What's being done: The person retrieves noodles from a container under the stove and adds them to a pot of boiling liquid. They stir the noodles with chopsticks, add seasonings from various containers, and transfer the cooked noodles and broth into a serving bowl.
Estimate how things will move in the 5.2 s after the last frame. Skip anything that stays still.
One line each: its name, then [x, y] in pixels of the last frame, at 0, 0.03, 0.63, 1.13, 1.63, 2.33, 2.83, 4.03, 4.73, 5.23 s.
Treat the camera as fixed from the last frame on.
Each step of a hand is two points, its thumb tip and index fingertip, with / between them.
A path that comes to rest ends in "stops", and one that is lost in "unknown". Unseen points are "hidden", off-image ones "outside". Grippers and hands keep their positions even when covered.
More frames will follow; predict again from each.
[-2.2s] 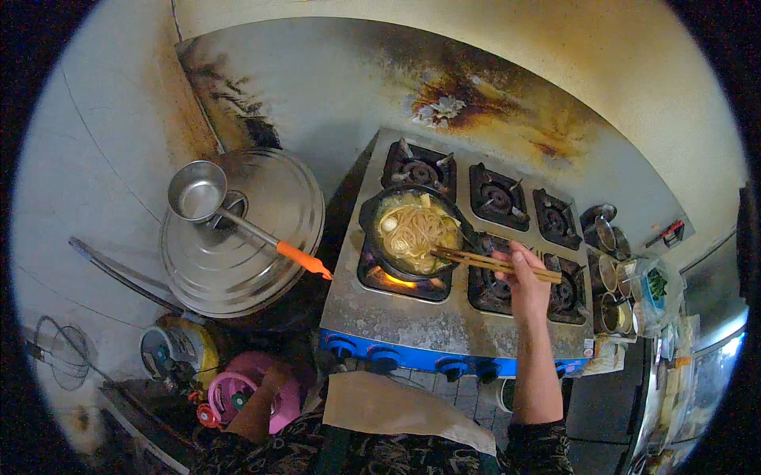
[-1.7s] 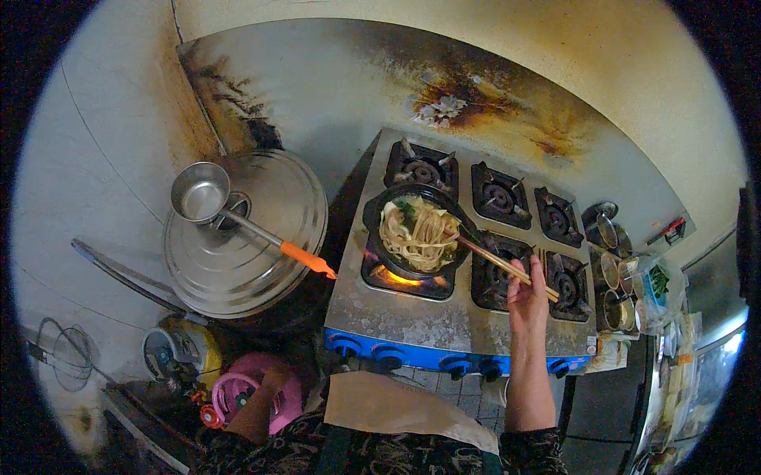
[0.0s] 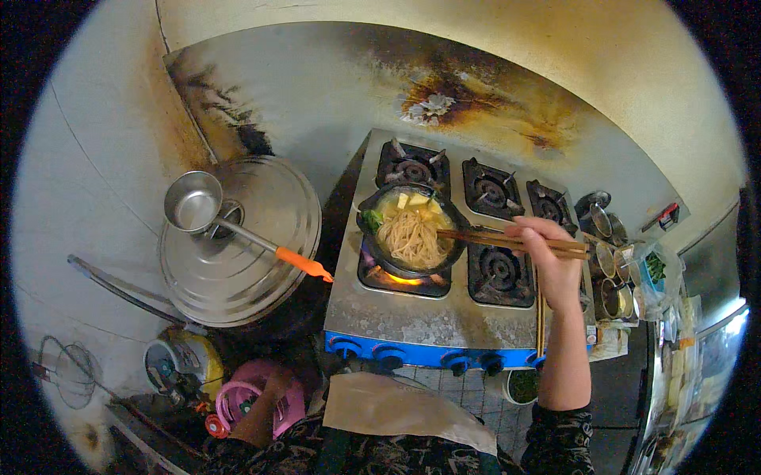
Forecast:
pair of long wooden chopsticks: [514, 241] [517, 242] [515, 225] [499, 231] [493, 233] [524, 245] [462, 300] hidden hidden hidden
stainless steel fridge door: hidden hidden hidden hidden hidden hidden hidden [648, 385] [633, 374] [632, 374]
left hand: [292, 374]/[290, 373] [292, 375]/[290, 375] [292, 375]/[292, 369] [288, 382]/[289, 377] [292, 381]/[292, 374] [292, 366]/[292, 366] [291, 366]/[291, 359] [471, 388]/[464, 390] [537, 414]/[537, 419] [568, 423]/[563, 422]
right hand: [528, 232]/[519, 222] [536, 232]/[527, 222] [538, 217]/[532, 204] [537, 217]/[526, 205] [526, 220]/[515, 207] [563, 256]/[558, 241] [463, 331]/[455, 314] [592, 427]/[594, 421] [618, 410]/[621, 406] [619, 411]/[620, 411]

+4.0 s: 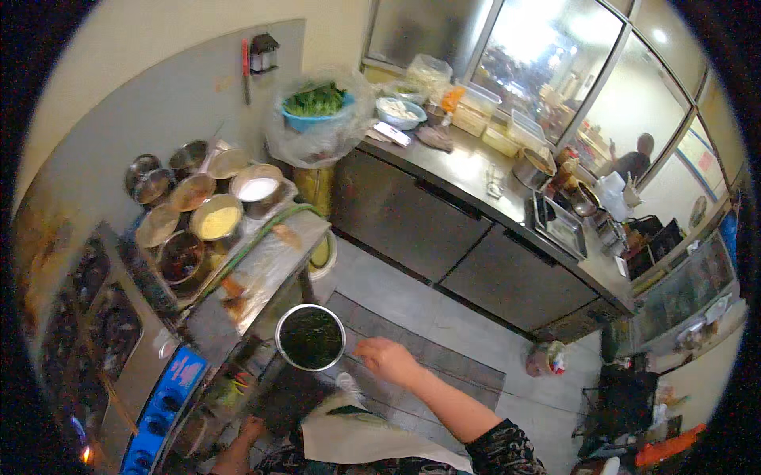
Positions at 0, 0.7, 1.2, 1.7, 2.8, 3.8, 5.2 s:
black clay pot of noodles, greens and enoki mushrooms: hidden hidden hidden [433, 207] hidden [419, 265] [332, 290]
stainless steel fridge door: [398, 221] [412, 200] [409, 203] [372, 199] [336, 239] [354, 207] hidden
left hand: [258, 418]/[261, 421] [320, 385]/[330, 386] [377, 344]/[373, 347] [384, 278]/[363, 278] [359, 298]/[329, 307] [353, 288]/[334, 282] [363, 352]/[345, 353]
right hand: [369, 359]/[360, 352] [451, 237]/[451, 228] [452, 237]/[454, 235] [427, 264]/[419, 259] [432, 245]/[429, 247] [437, 272]/[432, 275] [292, 151]/[286, 157]

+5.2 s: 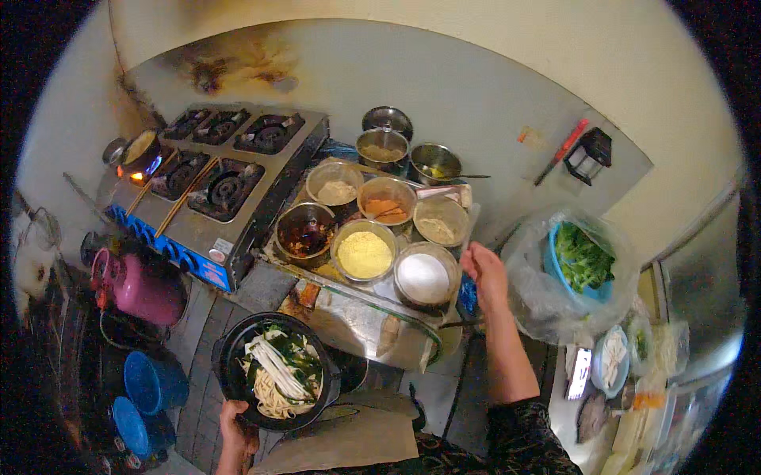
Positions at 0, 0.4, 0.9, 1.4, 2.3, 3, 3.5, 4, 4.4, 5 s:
black clay pot of noodles, greens and enoki mushrooms: [276, 370] [278, 369] [314, 342] [331, 338] [333, 337] [302, 338] [291, 312] [298, 295] [298, 278] [311, 233]
long metal seasoning spoon: [416, 204] [413, 212] [471, 276] [459, 306] [459, 310] [387, 268] [412, 262] [419, 210] [413, 219] [407, 187]
left hand: [239, 403]/[246, 386] [240, 405]/[245, 392] [269, 375]/[271, 353] [286, 364]/[286, 340] [287, 363]/[282, 338] [263, 371]/[257, 347] [254, 346]/[250, 328] [255, 334]/[255, 307] [254, 322]/[255, 299] [270, 269]/[267, 263]
right hand: [477, 249]/[470, 247] [427, 202]/[424, 207] [491, 280]/[485, 277] [487, 307]/[480, 308] [493, 312]/[485, 313] [404, 276]/[399, 273] [451, 262]/[443, 265] [434, 214]/[431, 216] [426, 219]/[422, 222] [456, 183]/[446, 188]

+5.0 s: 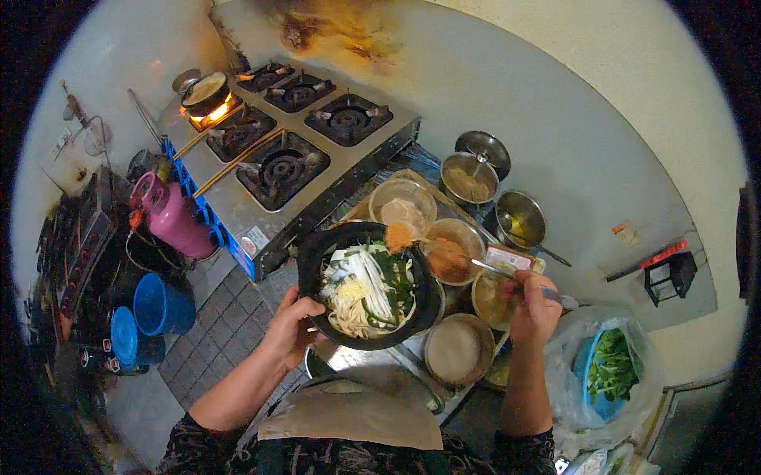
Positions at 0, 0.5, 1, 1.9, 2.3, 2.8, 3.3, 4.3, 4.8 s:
black clay pot of noodles, greens and enoki mushrooms: [367, 285] [326, 292] [341, 262] [377, 253] [371, 324] [396, 352] [225, 327] [247, 303] [238, 273]
long metal seasoning spoon: [478, 265] [434, 235] [511, 216] [558, 254] [514, 339] [547, 335] [520, 332] stops
dark-handled chili sauce spoon: hidden hidden hidden hidden hidden hidden [371, 267] [409, 291] [411, 281]
left hand: [318, 307]/[315, 288] [281, 322]/[279, 293] [295, 291]/[297, 268] [319, 271]/[325, 252] [302, 324]/[317, 302] [344, 343]/[347, 313] [195, 343]/[211, 314] [235, 297]/[247, 274] [233, 270]/[247, 254]
right hand: [527, 274]/[515, 272] [449, 231]/[443, 233] [521, 211]/[511, 209] [588, 286]/[579, 278] [535, 343]/[527, 342] [577, 355]/[568, 349] [442, 324]/[447, 317] [445, 310]/[443, 309] [453, 324]/[455, 320]

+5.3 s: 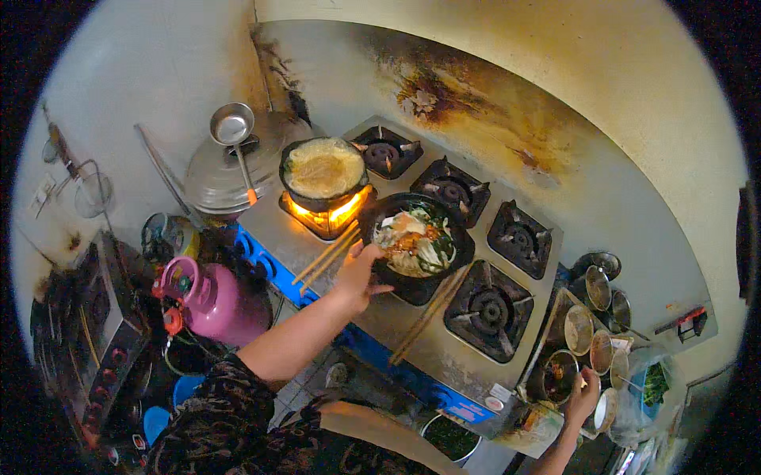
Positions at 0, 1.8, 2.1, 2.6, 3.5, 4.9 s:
pair of long wooden chopsticks: [329, 254] [337, 186] [356, 197] [366, 189] [316, 146] [350, 207]
black clay pot of noodles, greens and enoki mushrooms: [415, 241] [380, 214] stops
black stove knob: [264, 268] [272, 276] [276, 279] [279, 279] [272, 274] [266, 267]
left hand: [381, 253]/[370, 242] [262, 278]/[266, 285] [268, 278]/[266, 295] [275, 278]/[274, 295] [273, 280]/[264, 280] [249, 276]/[250, 270]
right hand: [583, 376]/[588, 370] [337, 212]/[333, 196] [366, 202]/[363, 193] [383, 192]/[383, 187] [321, 139]/[316, 135] [360, 211]/[366, 204]

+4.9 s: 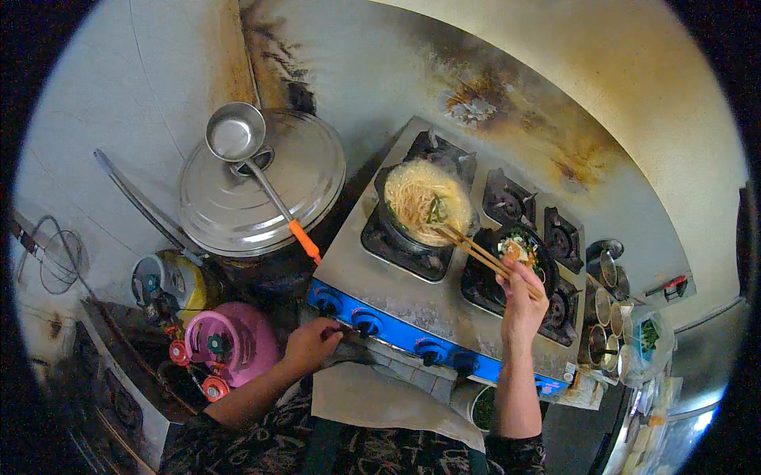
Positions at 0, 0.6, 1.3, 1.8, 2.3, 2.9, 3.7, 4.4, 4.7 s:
pair of long wooden chopsticks: [490, 260] [488, 254] [537, 218] [518, 235] [551, 264] [570, 313] [381, 293] [255, 230] [169, 196]
steel ladle with orange handle: [265, 184] [265, 184] [265, 184] [265, 184] [265, 184] [265, 184] [265, 184] [261, 180] [248, 164]
left hand: [340, 337]/[334, 327] [323, 335]/[318, 329] [312, 336]/[308, 329] [313, 338]/[309, 333] [354, 343]/[353, 339] [516, 292]/[510, 294] [404, 280]/[446, 281] [273, 234]/[294, 239] [175, 200]/[186, 210]
right hand: [519, 273]/[516, 261] [529, 289]/[529, 277] [581, 254]/[581, 241] [578, 254]/[575, 241] [608, 292]/[603, 277] [619, 358]/[619, 345] [428, 358]/[426, 336] [282, 229]/[283, 218] [247, 178]/[244, 183]

